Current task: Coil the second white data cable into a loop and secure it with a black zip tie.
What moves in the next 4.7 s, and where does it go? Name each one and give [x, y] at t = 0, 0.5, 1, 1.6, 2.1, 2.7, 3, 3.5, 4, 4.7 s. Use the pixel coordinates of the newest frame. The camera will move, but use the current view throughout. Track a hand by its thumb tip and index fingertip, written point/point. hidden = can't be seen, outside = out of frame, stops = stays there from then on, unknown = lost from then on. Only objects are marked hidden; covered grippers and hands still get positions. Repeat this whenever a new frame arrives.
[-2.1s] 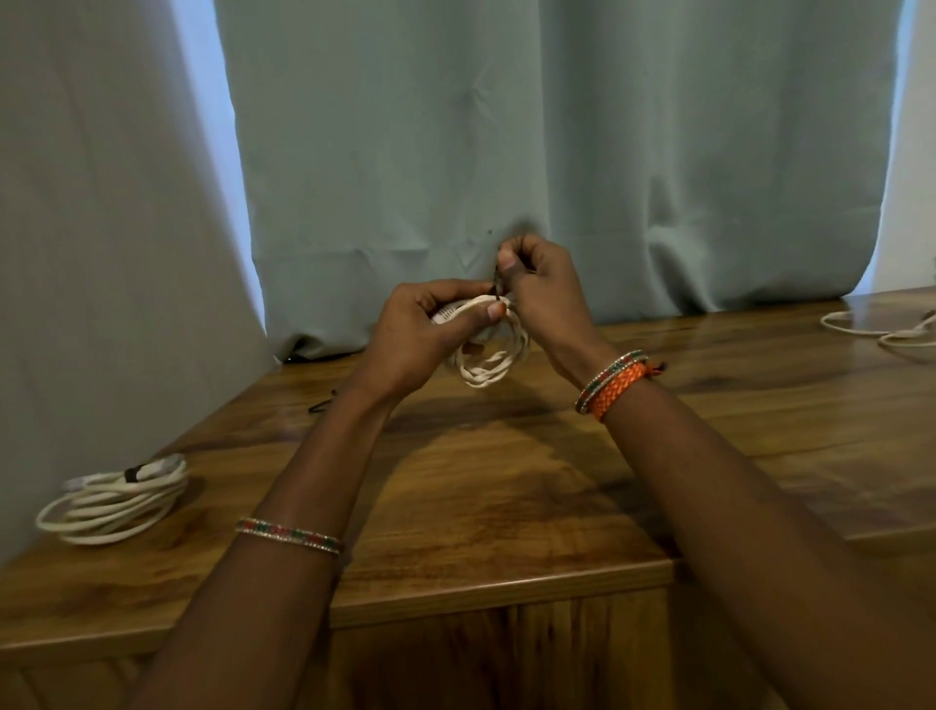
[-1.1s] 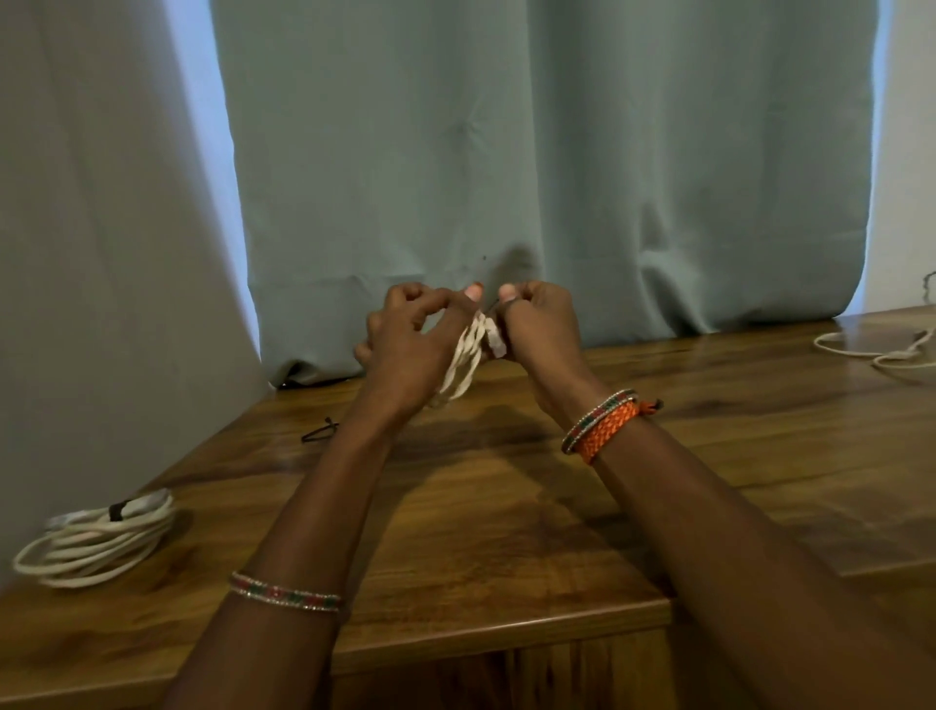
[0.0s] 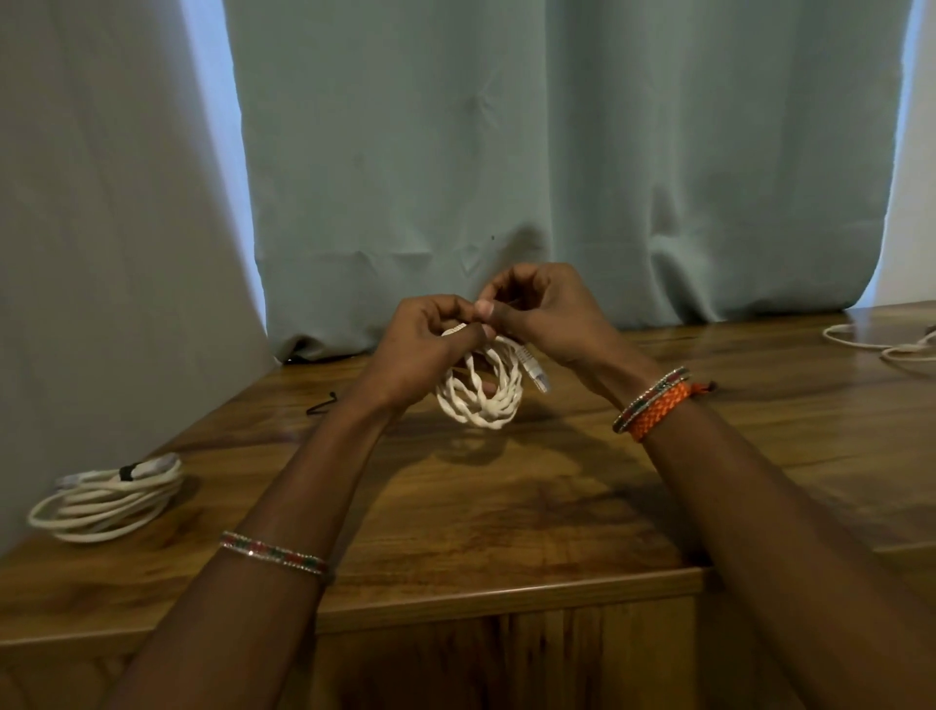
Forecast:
coiled white data cable: [481, 381] [494, 363] [498, 367] [503, 372] [495, 371] [501, 378] [502, 380] [497, 391] [493, 400] [494, 411]
black zip tie: hidden [509, 309] [509, 308] [515, 310] [509, 306] [517, 323] [519, 324] [519, 340] [519, 352] [526, 354]
left hand: [489, 329]/[496, 328] [518, 331]/[517, 313] [506, 334]/[507, 319] [507, 333]/[508, 324] [507, 333]/[505, 322] [512, 340]/[512, 332] [515, 343]/[518, 331] [514, 356]/[516, 348] [520, 368]/[516, 356] [520, 379]/[527, 371]
right hand: [473, 306]/[477, 307] [515, 280]/[520, 285] [511, 280]/[516, 285] [518, 285]/[525, 293] [529, 296]/[516, 287] [526, 312]/[515, 306] [526, 309]/[521, 306] [516, 323]/[505, 317] [534, 334]/[509, 340] [551, 345]/[519, 334]

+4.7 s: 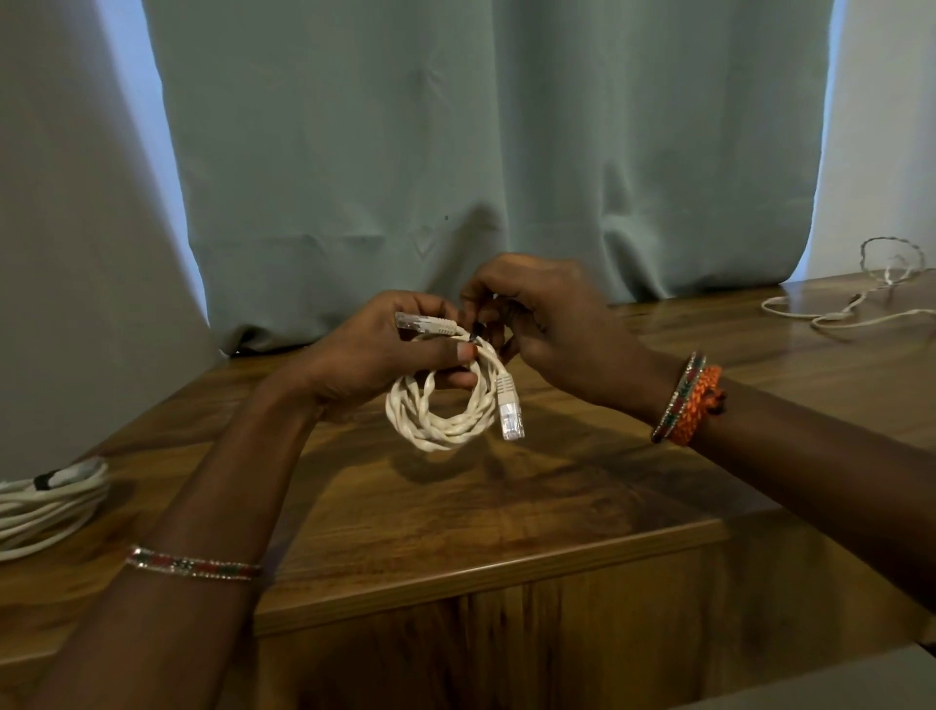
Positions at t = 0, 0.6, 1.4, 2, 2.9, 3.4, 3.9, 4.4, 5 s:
coiled white data cable: [446, 391] [442, 402] [439, 395] [449, 387] [491, 356] [477, 340] [480, 339] [481, 349] [451, 354]
black zip tie: [477, 331] [481, 352] [469, 351] [475, 334] [514, 306] [505, 298] [507, 308] [497, 276] [482, 291]
left hand: [472, 356]/[480, 349] [470, 371]/[486, 357] [454, 368]/[472, 359] [464, 357]/[474, 297] [512, 323]/[494, 324] [491, 331]/[490, 300] [498, 325]/[506, 290] [490, 304]/[488, 288] [482, 309]/[472, 289]
right hand: [502, 321]/[469, 311] [491, 339]/[459, 336] [479, 337]/[458, 333] [473, 350]/[465, 308] [528, 286]/[527, 279] [506, 285]/[501, 284] [510, 276]/[505, 279] [517, 278]/[515, 280] [506, 290]/[484, 266]

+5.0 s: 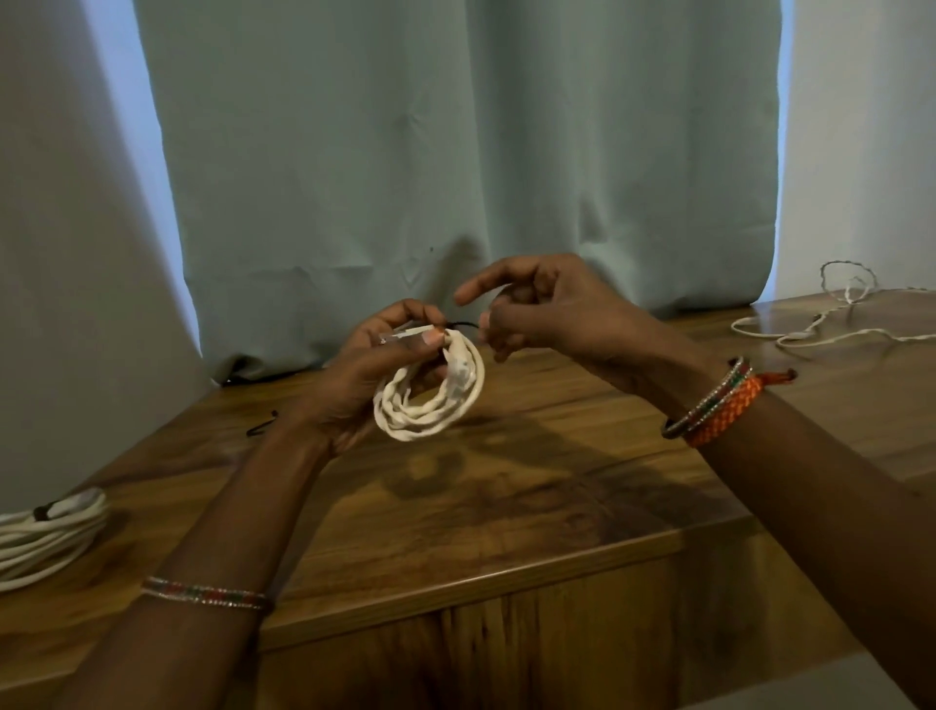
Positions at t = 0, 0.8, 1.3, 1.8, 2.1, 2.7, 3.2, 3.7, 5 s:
coiled white data cable: [430, 384] [447, 411] [450, 419] [449, 437] [445, 438] [447, 444] [447, 451] [447, 454] [446, 464]
black zip tie: [459, 325] [469, 355] [475, 368] [484, 393] [485, 392] [486, 400] [486, 411] [486, 413] [473, 434]
left hand: [456, 344]/[450, 323] [468, 373]/[462, 338] [467, 390]/[471, 347] [472, 409]/[484, 365] [473, 408]/[483, 366] [474, 418]/[484, 376] [476, 426]/[487, 382] [473, 429]/[489, 384] [462, 432]/[482, 399]
right hand: [480, 324]/[460, 302] [475, 340]/[464, 327] [481, 353]/[467, 350] [496, 382]/[468, 384] [494, 381]/[470, 378] [491, 387]/[462, 375] [489, 405]/[473, 395] [489, 404]/[473, 401] [502, 421]/[477, 426]

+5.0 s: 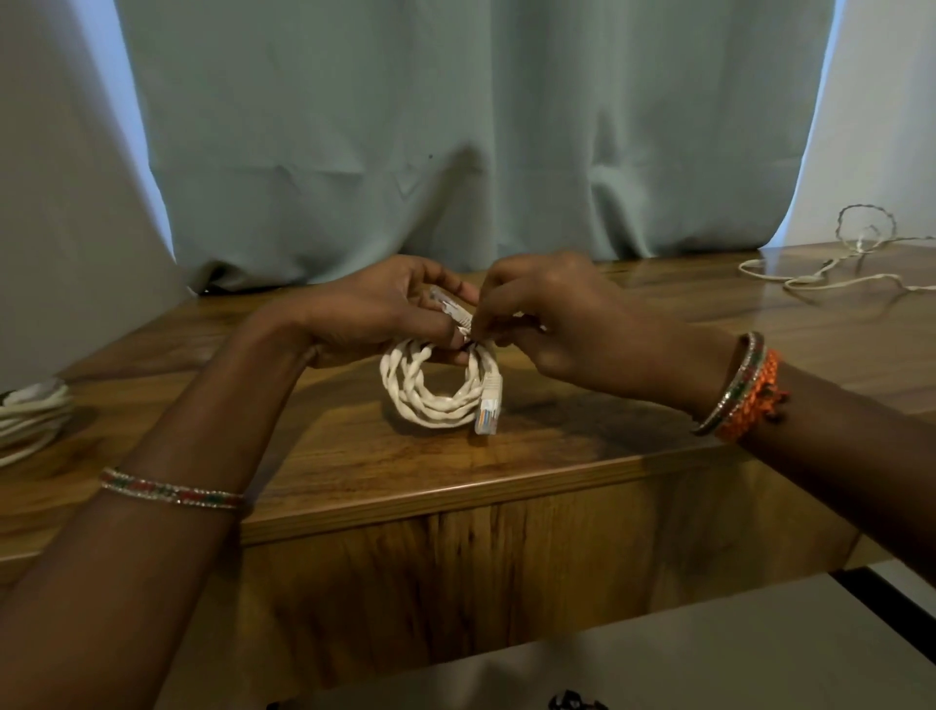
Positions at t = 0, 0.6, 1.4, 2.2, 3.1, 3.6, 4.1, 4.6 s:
coiled white data cable: [439, 375] [434, 380] [443, 381] [441, 376] [450, 369] [454, 368] [461, 361] [455, 358]
left hand: [457, 342]/[481, 309] [459, 347]/[483, 319] [468, 337]/[493, 322] [468, 331]/[484, 279] [465, 327]/[470, 268] [480, 322]/[486, 268] [480, 315]/[482, 284] [480, 312]/[479, 285]
right hand: [501, 332]/[475, 335] [493, 339]/[477, 341] [492, 374]/[477, 349] [490, 343]/[483, 332] [480, 335]/[472, 331] [497, 349]/[482, 337] [492, 334]/[503, 323] [477, 337]/[500, 326]

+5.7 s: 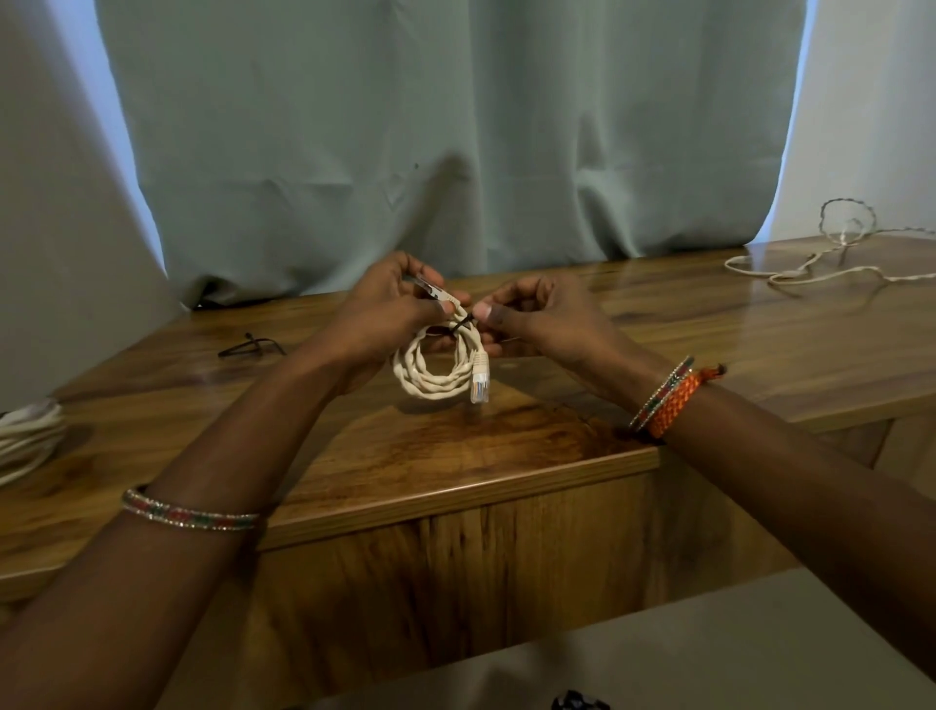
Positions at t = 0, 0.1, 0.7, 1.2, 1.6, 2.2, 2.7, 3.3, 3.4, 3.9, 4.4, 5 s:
coiled white data cable: [439, 353] [438, 352] [438, 350] [431, 334] [451, 307] [426, 327] [438, 332] [443, 340] [443, 343] [442, 346] [440, 372] [457, 343]
black zip tie: [458, 324] [457, 324] [460, 321] [464, 293] [471, 263] [446, 281] [455, 286] [462, 296] [466, 284] [461, 304] [466, 334] [482, 290]
left hand: [452, 306]/[445, 282] [452, 305]/[445, 282] [451, 304]/[442, 279] [442, 281]/[449, 260] [437, 213]/[428, 237] [439, 300]/[449, 280] [449, 296]/[459, 283] [455, 302]/[470, 296] [457, 306]/[471, 301] [466, 314]/[474, 307] [463, 335]/[475, 335] [480, 310]/[485, 289]
right hand: [477, 314]/[475, 315] [476, 315]/[474, 315] [479, 308]/[475, 311] [482, 281]/[478, 281] [489, 259]/[479, 262] [456, 279]/[452, 269] [462, 281]/[456, 269] [462, 264]/[465, 271] [471, 257]/[472, 264] [475, 280]/[458, 283] [462, 310]/[461, 312] [487, 259]/[480, 265]

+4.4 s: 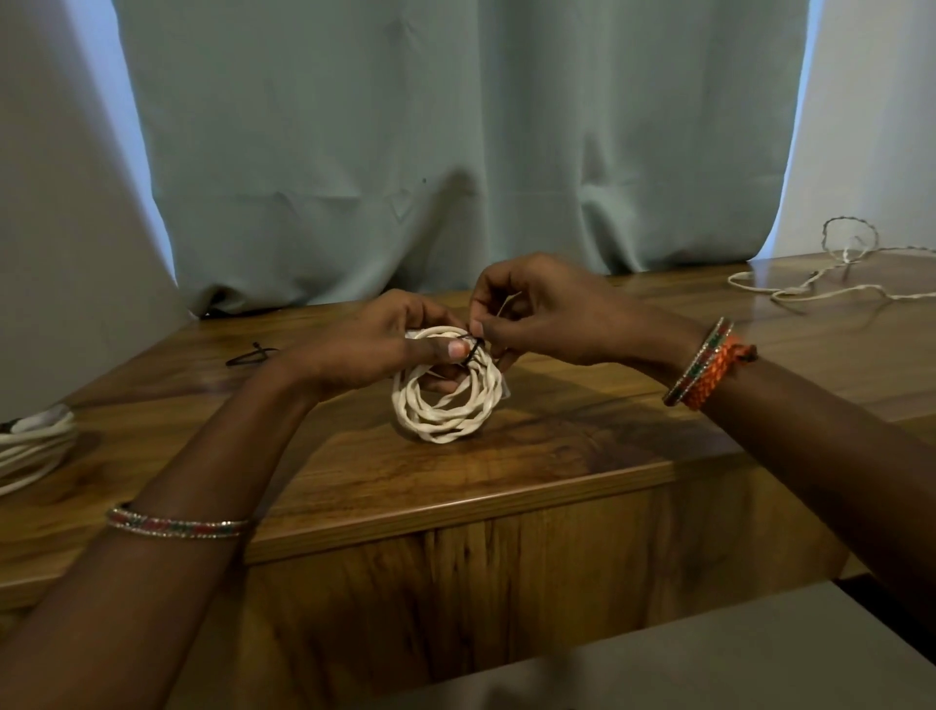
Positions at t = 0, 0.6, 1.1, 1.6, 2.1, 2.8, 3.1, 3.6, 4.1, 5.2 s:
coiled white data cable: [448, 385] [465, 357] [472, 329] [455, 317] [430, 275] [444, 298] [438, 308] [457, 298] [453, 309] [438, 305]
black zip tie: [474, 348] [490, 305] [487, 273] [485, 244] [456, 229] [447, 254] [448, 266] [468, 264] [465, 269] [452, 256]
left hand: [471, 349]/[483, 349] [487, 324]/[493, 305] [486, 247]/[506, 274] [476, 264]/[482, 266] [438, 250]/[454, 252] [449, 277]/[459, 261] [451, 286]/[446, 267] [472, 285]/[465, 251] [461, 306]/[462, 260] [445, 278]/[446, 256]
right hand: [470, 325]/[469, 326] [495, 275]/[488, 281] [472, 238]/[464, 240] [489, 243]/[487, 239] [455, 224]/[464, 218] [458, 233]/[464, 232] [458, 241]/[460, 240] [470, 240]/[470, 238] [462, 243]/[462, 243] [466, 229]/[461, 232]

